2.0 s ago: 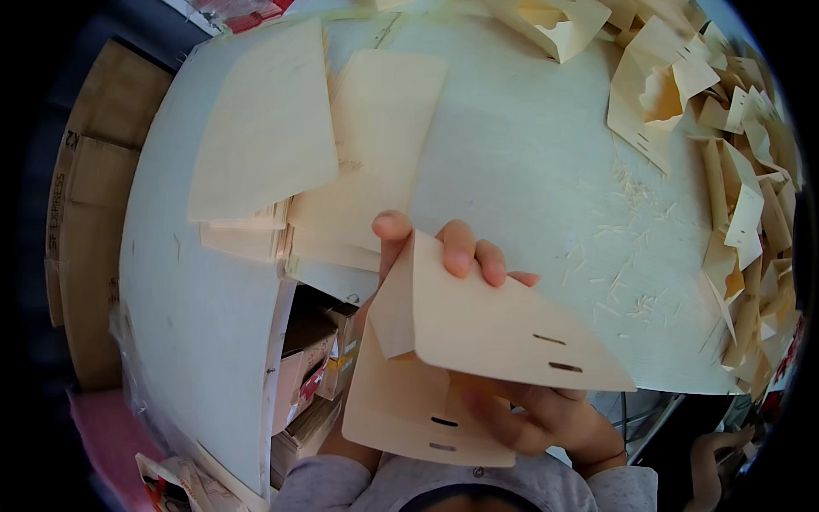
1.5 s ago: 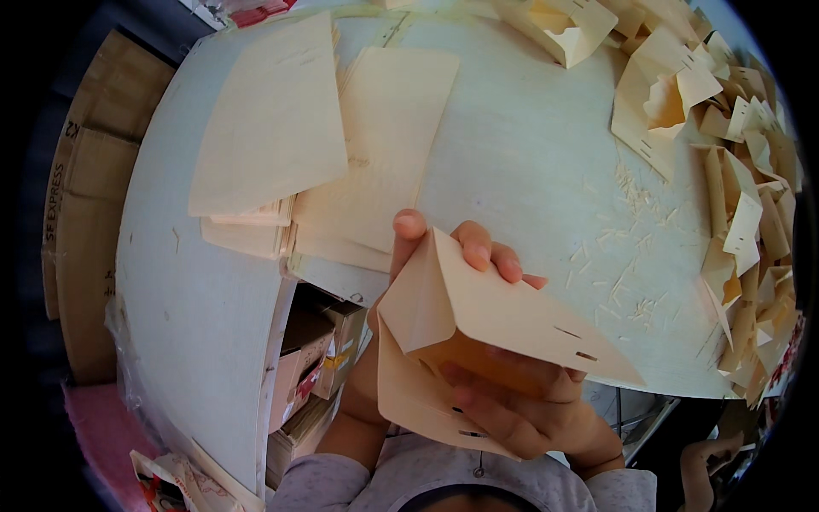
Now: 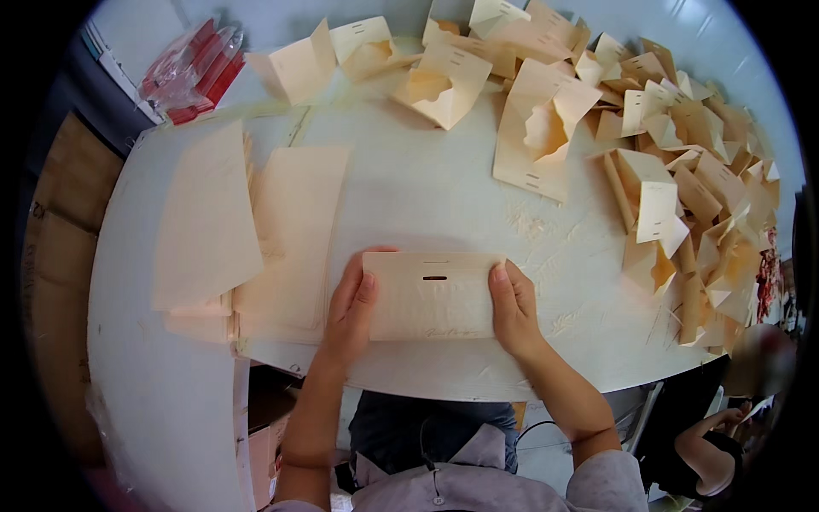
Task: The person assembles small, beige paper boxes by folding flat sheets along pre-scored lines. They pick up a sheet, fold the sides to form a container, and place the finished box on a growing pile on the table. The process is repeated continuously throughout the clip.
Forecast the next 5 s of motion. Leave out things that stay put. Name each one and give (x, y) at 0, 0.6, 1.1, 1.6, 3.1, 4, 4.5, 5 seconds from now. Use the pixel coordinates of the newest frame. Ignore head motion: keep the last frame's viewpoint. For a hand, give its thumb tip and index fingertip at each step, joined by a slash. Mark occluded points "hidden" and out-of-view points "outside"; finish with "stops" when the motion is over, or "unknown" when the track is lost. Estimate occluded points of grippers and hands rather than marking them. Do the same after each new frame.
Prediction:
beige folded paper box: (433, 296) (445, 263) (444, 274) (569, 70) (610, 36) stops
beige pre-scored paper sheet: (209, 220) (209, 220) (209, 220) (209, 220) (182, 227) (480, 200) (415, 170) (423, 196)
left hand: (378, 274)/(385, 252) (412, 229)/(419, 234) (398, 234)/(405, 245) (382, 206)/(399, 208) (193, 287)/(196, 250) (469, 251)/(466, 230) (440, 231)/(439, 218) (430, 234)/(427, 210)
right hand: (499, 265)/(473, 271) (521, 242)/(506, 260) (507, 260)/(500, 256) (633, 93)/(641, 91) (497, 294)/(508, 247) (537, 260)/(561, 208) (516, 272)/(521, 261) (509, 265)/(523, 222)

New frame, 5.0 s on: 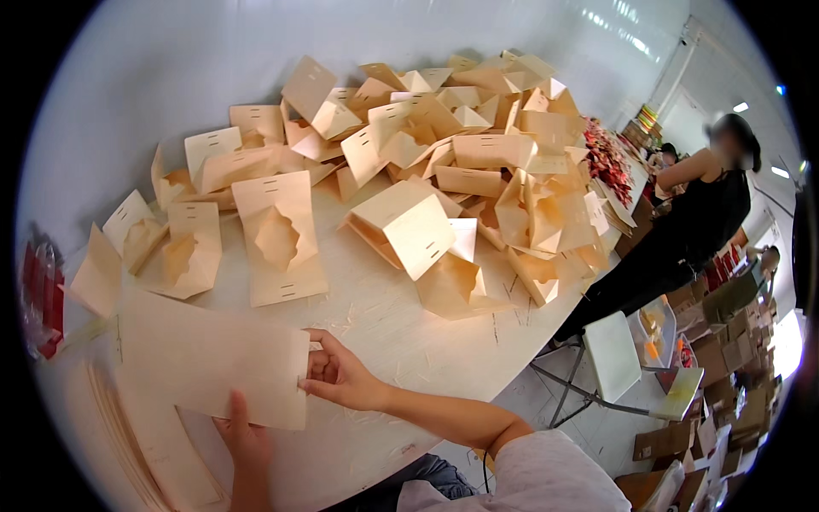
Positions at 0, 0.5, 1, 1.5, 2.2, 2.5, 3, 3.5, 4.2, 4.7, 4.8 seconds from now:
beige pre-scored paper sheet: (218, 362) (212, 357) (193, 402) (207, 382) (207, 344) (209, 341) (198, 354) (203, 355) (232, 350) (227, 347) (225, 345)
left hand: (234, 396)/(226, 374) (238, 397)/(223, 377) (241, 405)/(226, 389) (251, 396)/(239, 380) (252, 388)/(248, 372) (252, 389)/(246, 373) (247, 393)/(234, 376) (238, 392)/(226, 371) (268, 398)/(258, 375) (274, 397)/(270, 378) (272, 395)/(268, 378)
right hand: (302, 386)/(292, 344) (292, 387)/(284, 368) (290, 373)/(284, 371) (304, 374)/(290, 356) (309, 377)/(303, 353) (308, 374)/(304, 356) (298, 381)/(296, 363) (295, 377)/(298, 367) (312, 375)/(328, 299) (316, 371)/(324, 304) (316, 374)/(323, 306)

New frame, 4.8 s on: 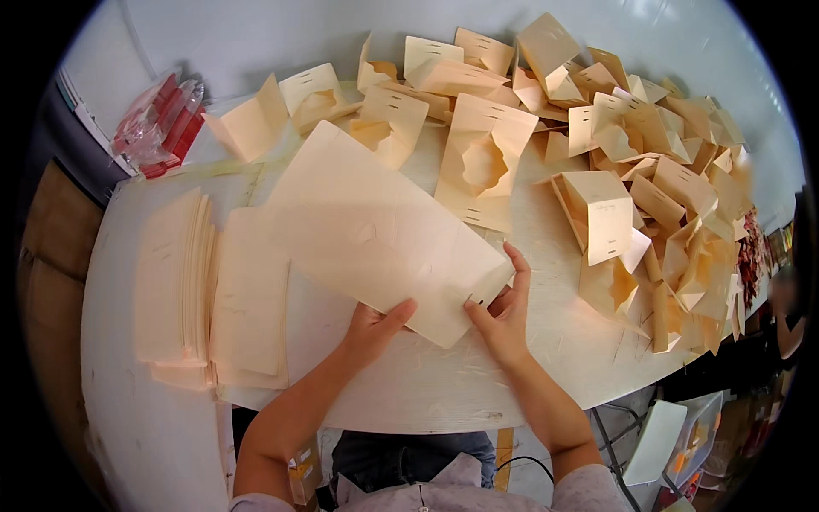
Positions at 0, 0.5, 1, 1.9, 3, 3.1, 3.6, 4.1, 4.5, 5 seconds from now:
beige pre-scored paper sheet: (384, 236) (382, 235) (377, 232) (456, 300) (415, 253) (416, 251) (419, 255) (399, 247) (415, 256) (401, 245)
left hand: (411, 303)/(414, 285) (407, 297)/(410, 280) (408, 294)/(410, 278) (358, 310)/(404, 283) (368, 279)/(356, 246) (369, 279)/(357, 245) (373, 281)/(362, 252) (341, 268)/(335, 244) (360, 277)/(362, 262) (358, 271)/(360, 258)
right hand: (468, 303)/(507, 245) (455, 304)/(507, 244) (443, 309)/(447, 304) (525, 263)/(512, 252) (505, 279)/(514, 251) (505, 280)/(513, 251) (502, 283)/(525, 244) (488, 284)/(511, 238) (479, 275)/(479, 251) (494, 272)/(505, 245)

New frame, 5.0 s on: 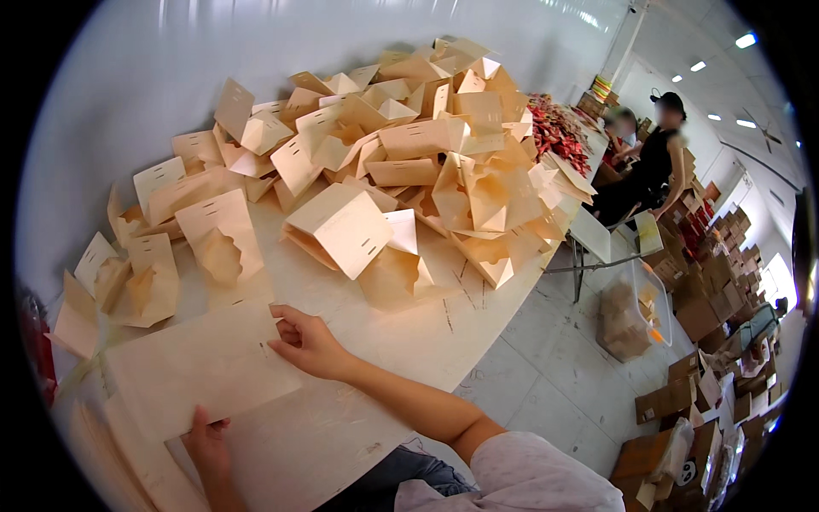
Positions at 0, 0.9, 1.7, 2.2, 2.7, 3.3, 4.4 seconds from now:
beige pre-scored paper sheet: (202, 369) (178, 386) (195, 364) (202, 371) (212, 368) (208, 368) (195, 391)
left hand: (195, 405)/(193, 394) (174, 432)/(181, 420) (176, 404)/(189, 401) (195, 407)/(192, 392) (203, 408)/(198, 394) (212, 408)/(209, 394) (200, 416)/(196, 397)
right hand: (276, 343)/(269, 316) (244, 354)/(239, 341) (259, 341)/(258, 349) (268, 362)/(261, 365) (264, 348)/(248, 345) (269, 340)/(274, 360) (258, 393)/(263, 391)

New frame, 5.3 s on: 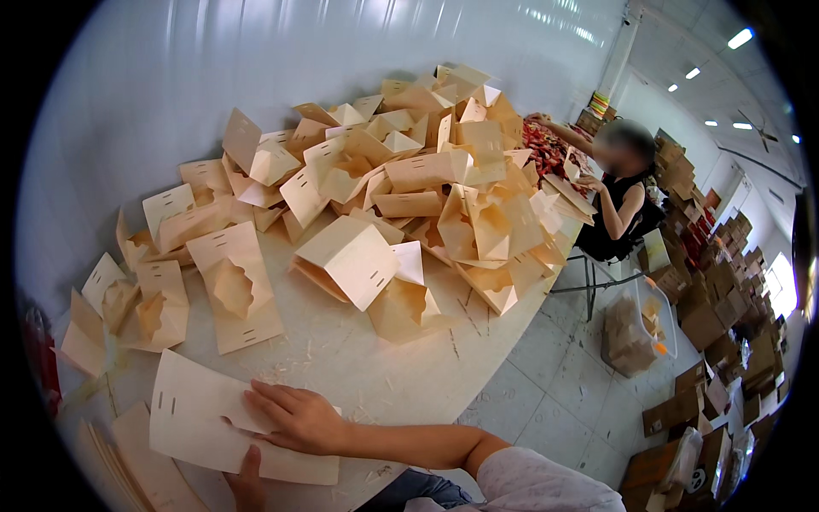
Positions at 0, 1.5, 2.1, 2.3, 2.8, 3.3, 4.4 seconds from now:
beige pre-scored paper sheet: (237, 425) (269, 437) (259, 437) (255, 432) (251, 433) (235, 413) (222, 417)
left hand: (254, 452)/(227, 424) (264, 456)/(246, 432) (248, 446)/(241, 430) (245, 443)/(239, 428) (245, 440)/(238, 427) (253, 438)/(247, 425) (242, 444)/(234, 425)
right hand: (267, 432)/(253, 388) (275, 418)/(256, 382) (276, 432)/(253, 387) (275, 431)/(251, 386) (272, 434)/(253, 391) (272, 443)/(255, 399) (256, 429)/(220, 385)

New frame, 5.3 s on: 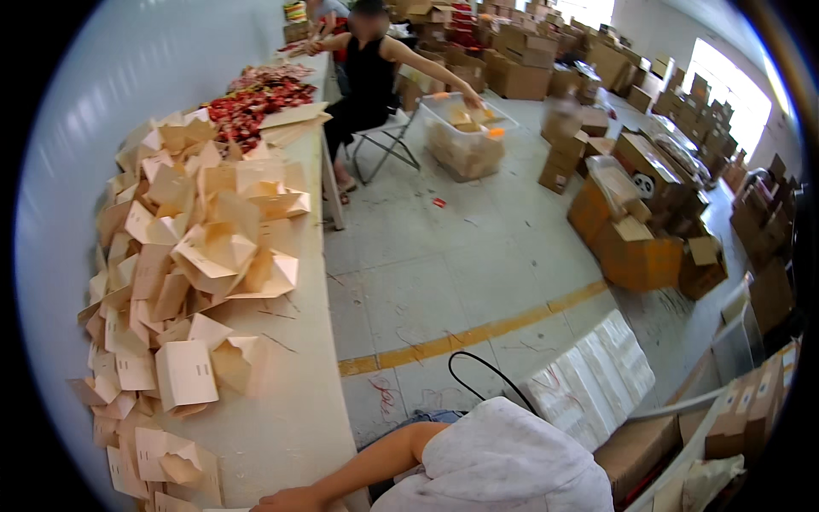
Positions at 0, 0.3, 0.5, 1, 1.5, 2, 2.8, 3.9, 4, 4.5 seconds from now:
beige pre-scored paper sheet: outside outside outside outside outside (195, 510) (180, 501) outside stops
left hand: (256, 502)/(252, 493) (261, 490)/(253, 480) (264, 499)/(251, 488) outside outside outside outside outside outside outside/(191, 511)
right hand: outside/(246, 511) outside outside outside outside/(151, 484) (190, 492)/(156, 479) outside/(166, 491) outside outside outside

